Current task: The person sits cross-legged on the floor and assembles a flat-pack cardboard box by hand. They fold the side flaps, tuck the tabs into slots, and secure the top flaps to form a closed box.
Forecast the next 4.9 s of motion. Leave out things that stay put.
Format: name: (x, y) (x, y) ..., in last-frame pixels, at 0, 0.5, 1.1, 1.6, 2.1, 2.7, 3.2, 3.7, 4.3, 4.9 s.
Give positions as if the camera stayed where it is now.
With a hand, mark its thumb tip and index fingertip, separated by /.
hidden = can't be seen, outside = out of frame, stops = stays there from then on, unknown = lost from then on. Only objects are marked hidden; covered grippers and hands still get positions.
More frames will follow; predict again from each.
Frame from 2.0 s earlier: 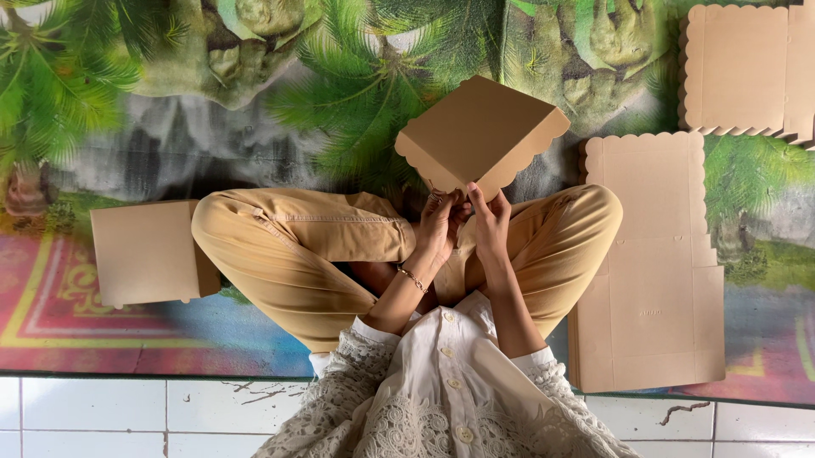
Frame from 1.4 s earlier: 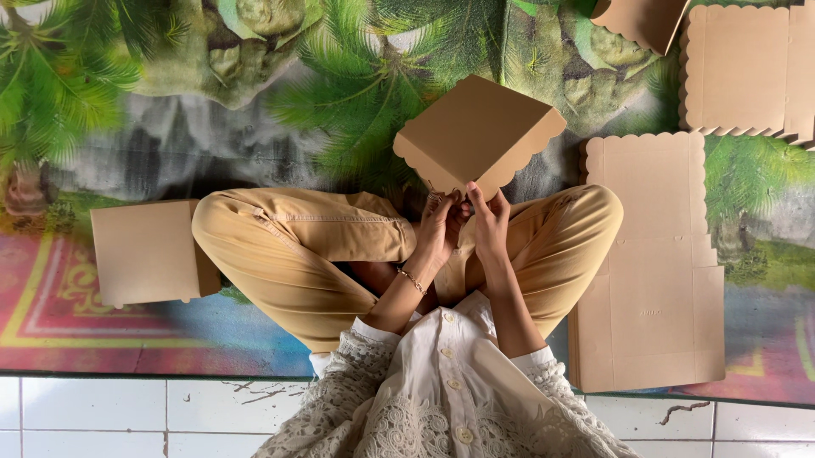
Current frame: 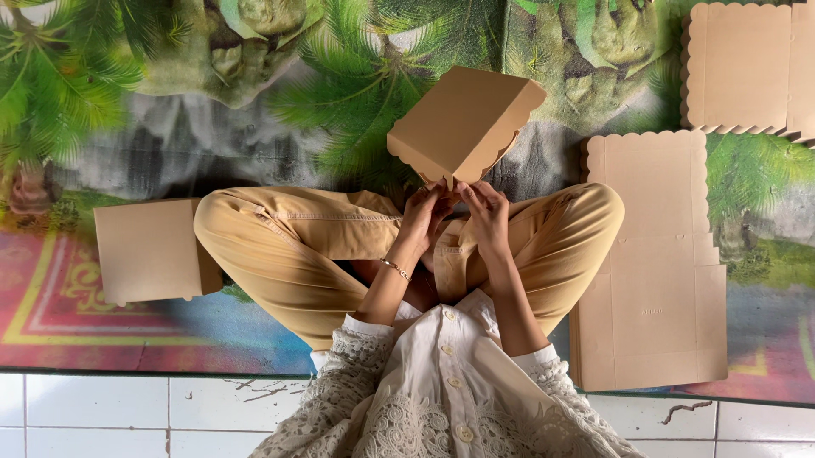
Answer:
brown cardboard box with scalloped lid: (466, 126) (464, 124) (463, 124) (460, 124) (441, 121) (430, 133) (421, 129) stops
left hand: (447, 179)/(448, 186) (447, 191)/(439, 173) (436, 187)/(439, 181) (434, 184)/(433, 185) (440, 184)/(439, 185) (438, 179)/(435, 182) (432, 174)/(426, 176) (431, 176)/(423, 181) (434, 177)/(425, 184) (430, 181)/(419, 189)
right hand: (455, 182)/(452, 189) (458, 183)/(449, 181) (453, 184)/(447, 182) (449, 189)/(441, 189) (454, 182)/(447, 185) (458, 173)/(455, 181) (449, 172)/(444, 175) (444, 177)/(448, 180) (440, 181)/(445, 186) (435, 189)/(442, 192)

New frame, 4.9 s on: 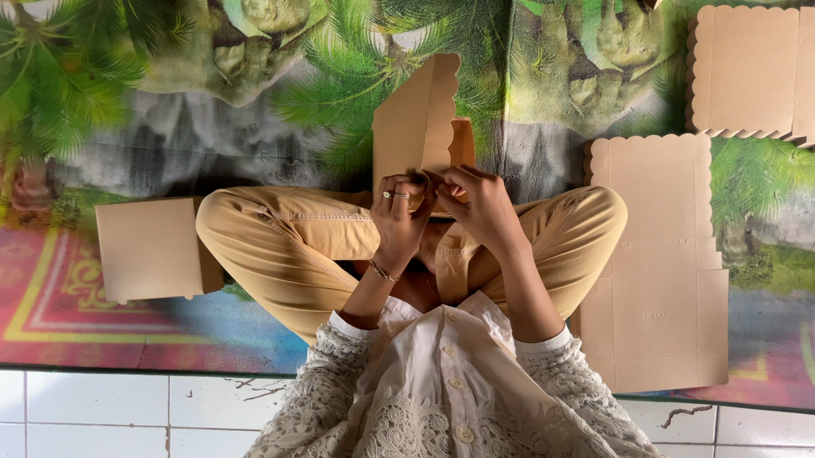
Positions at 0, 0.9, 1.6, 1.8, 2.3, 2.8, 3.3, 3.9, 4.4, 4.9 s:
left hand: (433, 182)/(422, 190) (429, 181)/(415, 190) (422, 183)/(413, 189) (432, 174)/(421, 182) (427, 174)/(416, 176) (422, 167)/(412, 168) (410, 165)/(405, 167) (402, 171)/(400, 169) (401, 173)/(400, 169) (406, 176)/(403, 177)
right hand: (438, 190)/(445, 193) (440, 183)/(433, 186) (426, 186)/(431, 189) (436, 176)/(437, 181) (442, 169)/(436, 174) (446, 167)/(430, 165) (440, 167)/(429, 157) (431, 173)/(420, 170) (435, 168)/(426, 165) (429, 173)/(428, 171)

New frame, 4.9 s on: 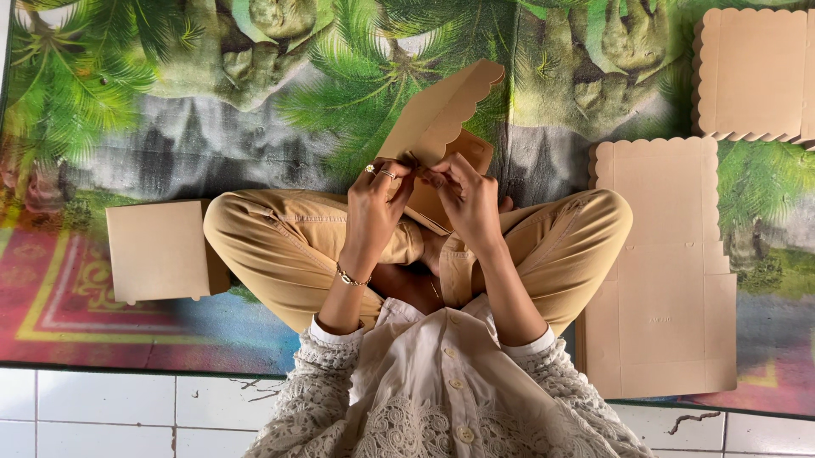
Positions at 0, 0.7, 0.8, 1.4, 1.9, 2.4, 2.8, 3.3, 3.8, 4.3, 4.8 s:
brown cardboard box with scalloped lid: (439, 142) (431, 141) (434, 141) (433, 139) (457, 147) (460, 150) (455, 147) (454, 145) (444, 134) (452, 136) (466, 146)
left hand: (410, 179)/(407, 180) (416, 172)/(412, 171) (416, 171)/(412, 171) (418, 170)/(413, 172) (420, 169)/(415, 171) (412, 165)/(414, 168) (414, 157)/(415, 161) (412, 155)/(412, 154) (425, 155)/(410, 138) (422, 152)/(410, 136) (423, 146)/(407, 132)
right hand: (433, 176)/(432, 174) (431, 170)/(436, 166) (432, 171)/(434, 168) (441, 173)/(436, 168) (437, 174)/(436, 172) (435, 170)/(434, 169) (435, 162)/(433, 164) (433, 156)/(429, 156) (437, 138)/(435, 139) (432, 138)/(432, 140) (426, 142)/(429, 143)

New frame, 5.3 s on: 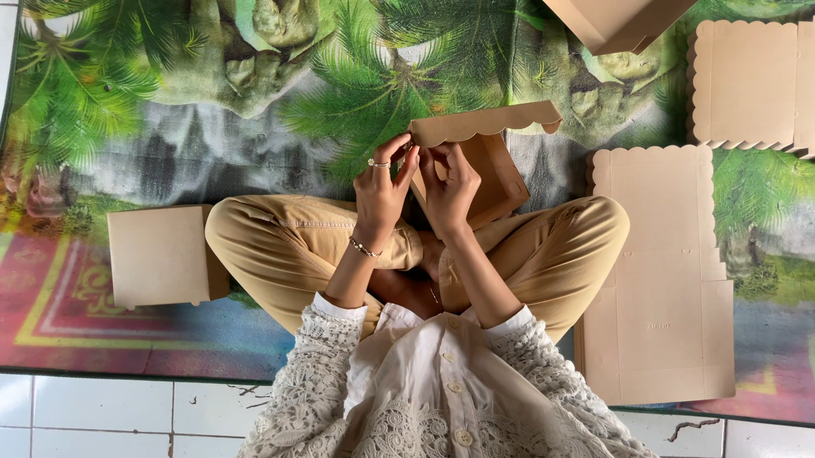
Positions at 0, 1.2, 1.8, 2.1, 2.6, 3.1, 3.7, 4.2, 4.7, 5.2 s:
brown cardboard box with scalloped lid: (475, 160) (465, 158) (465, 154) (463, 149) (444, 156) (418, 146) (410, 132) (452, 82) (444, 90) (440, 89)
left hand: (415, 151)/(410, 142) (392, 149)/(391, 155) (399, 145)/(393, 115) (397, 146)/(394, 117) (361, 152)/(357, 125) (328, 107)/(327, 79) (486, 139)/(480, 122) (510, 151)/(502, 144) (451, 141)/(448, 141) (440, 141)/(434, 127)
right hand: (424, 149)/(426, 150) (411, 154)/(410, 151) (417, 148)/(414, 145) (411, 148)/(407, 146) (434, 143)/(423, 135) (476, 119)/(470, 84) (475, 149)/(494, 120) (487, 158)/(520, 134) (458, 152)/(483, 123) (457, 142)/(474, 109)

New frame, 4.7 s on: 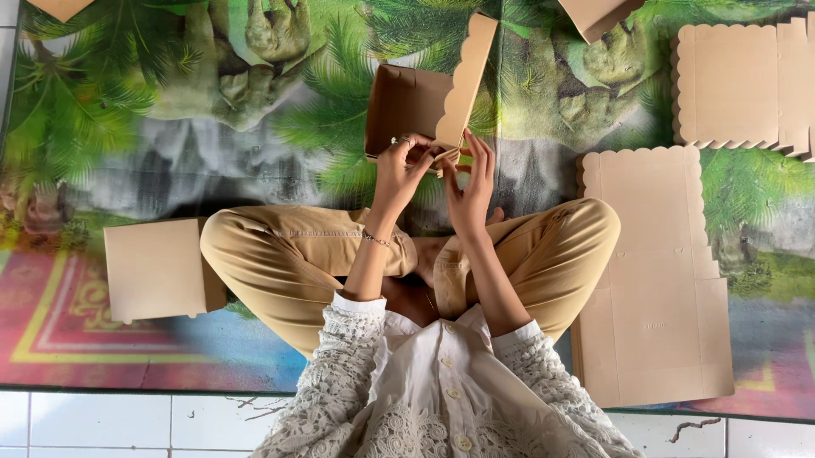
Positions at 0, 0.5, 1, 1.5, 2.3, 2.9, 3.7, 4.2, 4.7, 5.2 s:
left hand: (439, 148)/(436, 148) (428, 148)/(422, 135) (418, 147)/(419, 141) (396, 147)/(394, 136) (417, 134)/(417, 133) (432, 138)/(433, 136) (429, 147)/(427, 148) (425, 150)/(424, 153) (425, 152)/(422, 160) (419, 154)/(420, 160)
right hand: (446, 159)/(469, 130) (445, 149)/(459, 117) (429, 140)/(417, 125) (425, 152)/(414, 129) (440, 154)/(439, 143) (450, 135)/(447, 131) (444, 137)/(444, 138) (437, 146)/(440, 149) (438, 149)/(440, 154) (434, 151)/(437, 156)

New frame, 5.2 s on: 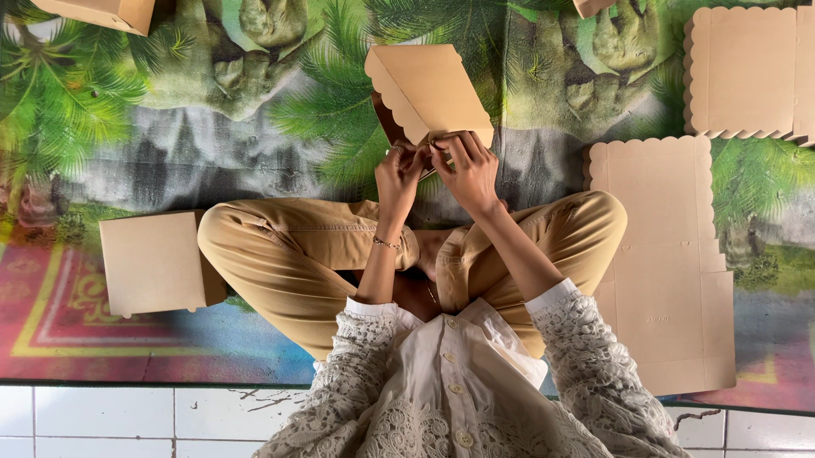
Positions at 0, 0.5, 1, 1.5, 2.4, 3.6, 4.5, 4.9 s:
brown cardboard box with scalloped lid: (428, 104) (424, 99) (423, 95) (422, 97) (420, 100) (414, 99) stops
left hand: (423, 149)/(423, 155) (408, 144)/(408, 151) (407, 144)/(404, 154) (413, 141)/(415, 142) (410, 148)/(410, 148) (405, 144)/(403, 143) (402, 144)/(400, 140) (402, 139)/(402, 136)
right hand: (437, 146)/(441, 151) (426, 144)/(430, 144) (421, 149)/(424, 146) (425, 144)/(426, 144) (418, 145)/(420, 144) stops

